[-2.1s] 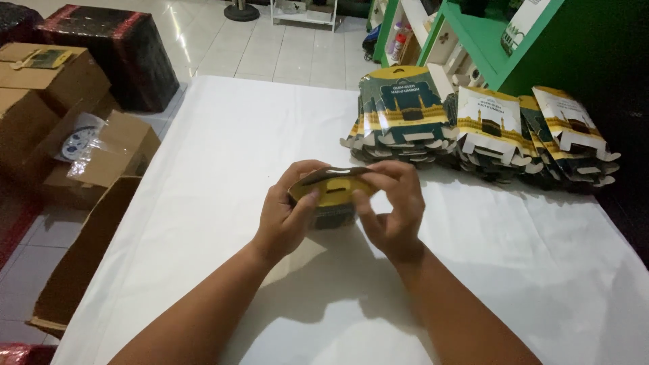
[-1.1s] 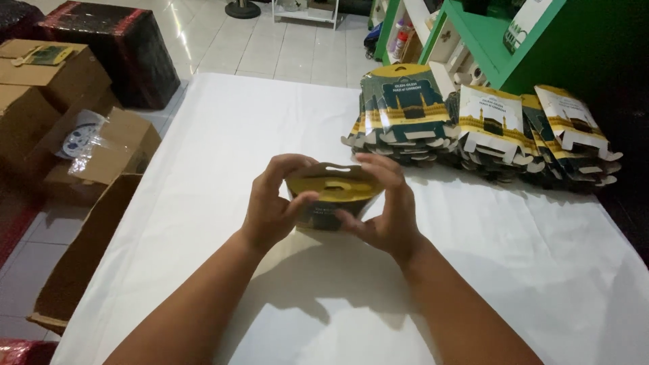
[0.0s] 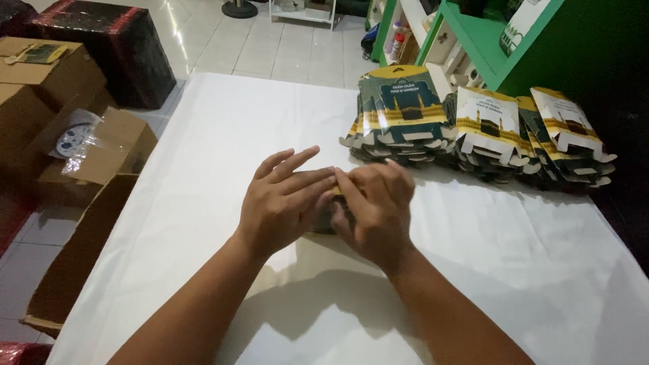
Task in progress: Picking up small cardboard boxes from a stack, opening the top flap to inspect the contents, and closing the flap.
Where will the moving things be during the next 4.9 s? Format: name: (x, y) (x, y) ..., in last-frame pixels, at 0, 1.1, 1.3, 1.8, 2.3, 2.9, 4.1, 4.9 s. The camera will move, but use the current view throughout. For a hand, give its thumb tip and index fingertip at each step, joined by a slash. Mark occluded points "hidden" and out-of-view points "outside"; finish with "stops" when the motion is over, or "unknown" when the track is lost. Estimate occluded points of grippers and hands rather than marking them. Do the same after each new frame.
green and yellow printed cardboard box: (330, 208) (333, 189) (325, 188) (32, 182) hidden hidden hidden hidden
green and yellow printed cardboard box: (406, 103) (406, 103) (406, 103) (406, 103) (406, 103) (406, 98) (326, 183) (341, 171)
left hand: (334, 189)/(336, 181) (321, 191)/(299, 135) (311, 213)/(279, 148) (2, 195)/outside (219, 155)/(211, 142) (334, 200)/(332, 186) (320, 179)/(320, 178) (354, 215)/(330, 143)
right hand: (334, 203)/(337, 175) (358, 175)/(340, 176) (353, 183)/(327, 193) (334, 197)/(322, 191) (331, 198)/(323, 183) (378, 125)/(402, 106) (368, 177)/(384, 146) (354, 194)/(372, 143)

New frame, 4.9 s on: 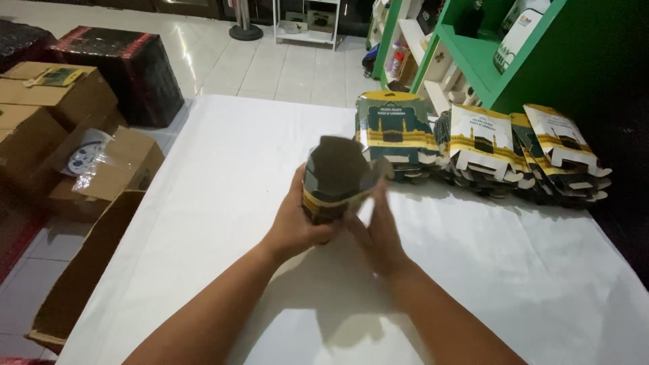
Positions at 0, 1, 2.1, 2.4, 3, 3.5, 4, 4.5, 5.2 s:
green and yellow printed cardboard box: (337, 188) (343, 201) (341, 201) (349, 201) (349, 206) (342, 205) (361, 204) (344, 206) (338, 202)
left hand: (347, 231)/(324, 162) (328, 212)/(332, 208) (355, 258)/(355, 213) (349, 230)/(346, 202) (343, 228)/(342, 224) (316, 205)/(311, 156) (360, 245)/(362, 224) (341, 238)/(338, 224) (338, 230)/(328, 235)
right hand: (344, 210)/(363, 162) (348, 216)/(341, 205) (351, 243)/(367, 219) (341, 225)/(353, 212) (343, 227)/(346, 225) (347, 230)/(372, 212) (369, 203)/(368, 185) (352, 241)/(347, 224) (338, 239)/(342, 235)

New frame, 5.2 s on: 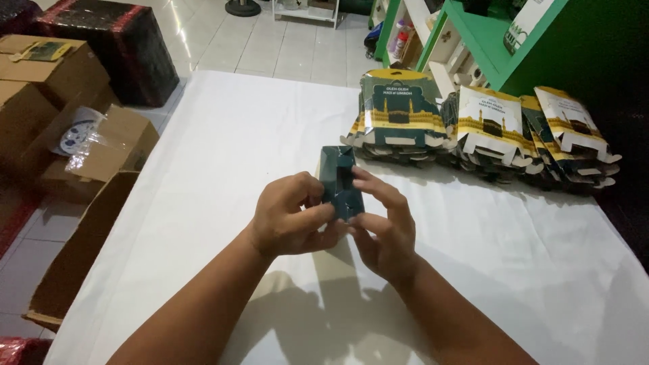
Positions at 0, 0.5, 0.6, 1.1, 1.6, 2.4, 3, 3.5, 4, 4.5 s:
green and yellow printed cardboard box: (341, 186) (356, 174) (356, 177) (353, 182) (356, 190) (355, 188) (339, 186) stops
left hand: (342, 214)/(333, 219) (344, 197)/(337, 183) (342, 192)/(338, 181) (341, 194)/(347, 192) (339, 207)/(327, 199) (339, 201)/(333, 192) (342, 209)/(345, 184) (343, 207)/(346, 192) stops
right hand: (343, 223)/(348, 220) (374, 254)/(382, 194) (398, 224)/(406, 177) (344, 200)/(352, 187) (360, 189)/(362, 194) (369, 196)/(362, 178) (354, 203)/(347, 177) (352, 193)/(354, 187) (351, 194)/(355, 188) (347, 196)/(350, 183)

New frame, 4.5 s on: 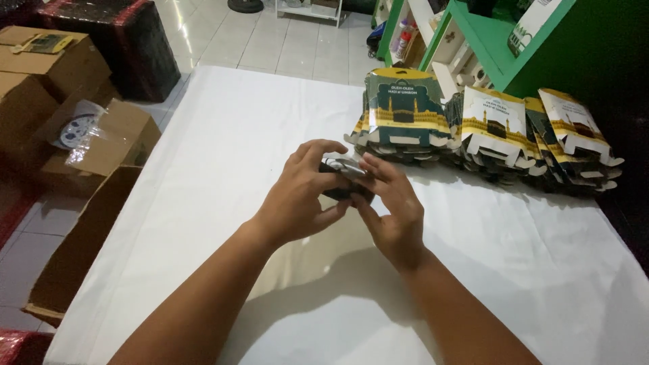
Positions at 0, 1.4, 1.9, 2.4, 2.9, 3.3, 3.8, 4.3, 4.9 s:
green and yellow printed cardboard box: (344, 179) (344, 165) (352, 177) (359, 187) (355, 195) (352, 183) (353, 181) (342, 185) (346, 188)
left hand: (349, 202)/(351, 187) (327, 164)/(320, 131) (359, 238)/(346, 141) (357, 232)/(366, 187) (357, 245)/(373, 214) (360, 225)/(355, 192) (366, 215)/(357, 178) (352, 203)/(332, 145) (358, 218)/(354, 173)
right hand: (352, 193)/(356, 180) (370, 187)/(395, 154) (339, 217)/(372, 180) (368, 210)/(383, 145) (396, 188)/(389, 168) (355, 201)/(371, 148) (342, 223)/(383, 152) (350, 205)/(370, 167) (361, 210)/(370, 185)

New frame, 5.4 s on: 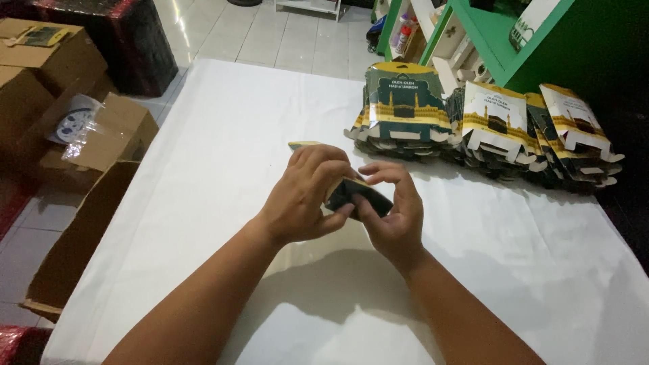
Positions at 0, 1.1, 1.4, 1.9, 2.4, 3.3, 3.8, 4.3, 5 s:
green and yellow printed cardboard box: (345, 186) (363, 189) (361, 145) (353, 161) (346, 177) (356, 185) (348, 177) (343, 179) (347, 184)
left hand: (353, 207)/(354, 170) (365, 228)/(357, 175) (340, 166)/(310, 130) (349, 171)/(301, 115) (364, 216)/(342, 126) (362, 214)/(354, 139) (335, 167)/(342, 139) (310, 162)/(339, 148) (332, 173)/(320, 185)
right hand: (354, 200)/(370, 181) (366, 215)/(398, 180) (376, 172)/(442, 139) (378, 172)/(407, 149) (380, 199)/(371, 147) (391, 220)/(374, 178) (371, 187)/(369, 157) (365, 186)/(382, 158) (356, 193)/(377, 175)

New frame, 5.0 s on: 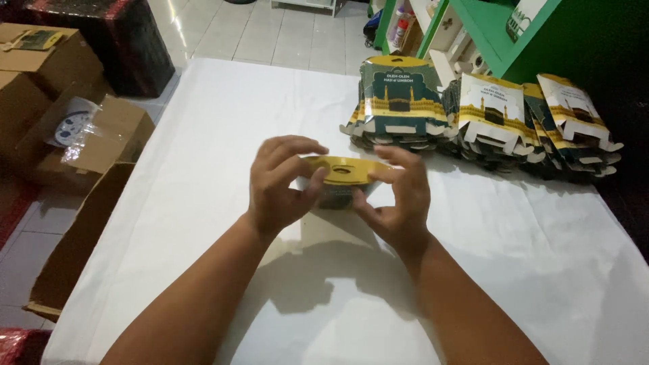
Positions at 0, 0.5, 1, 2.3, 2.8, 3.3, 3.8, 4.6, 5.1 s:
green and yellow printed cardboard box: (341, 180) (338, 180) (345, 184) (77, 287) hidden hidden hidden hidden hidden
green and yellow printed cardboard box: (400, 97) (400, 97) (400, 97) (400, 97) (400, 97) (404, 96) (426, 25) (340, 165) (345, 177)
left hand: (325, 169)/(314, 182) (348, 172)/(343, 168) (343, 181)/(335, 175) (62, 192)/(67, 189) (323, 193)/(317, 175) (317, 189)/(313, 174) (287, 152)/(307, 161) (321, 200)/(322, 160) (347, 247)/(322, 133)
right hand: (350, 189)/(371, 171) (333, 187)/(340, 160) (378, 184)/(375, 171) (331, 216)/(325, 191) (352, 156)/(358, 158) (365, 111)/(399, 94) (446, 77)/(445, 66) (365, 167)/(352, 153) (378, 186)/(384, 138)

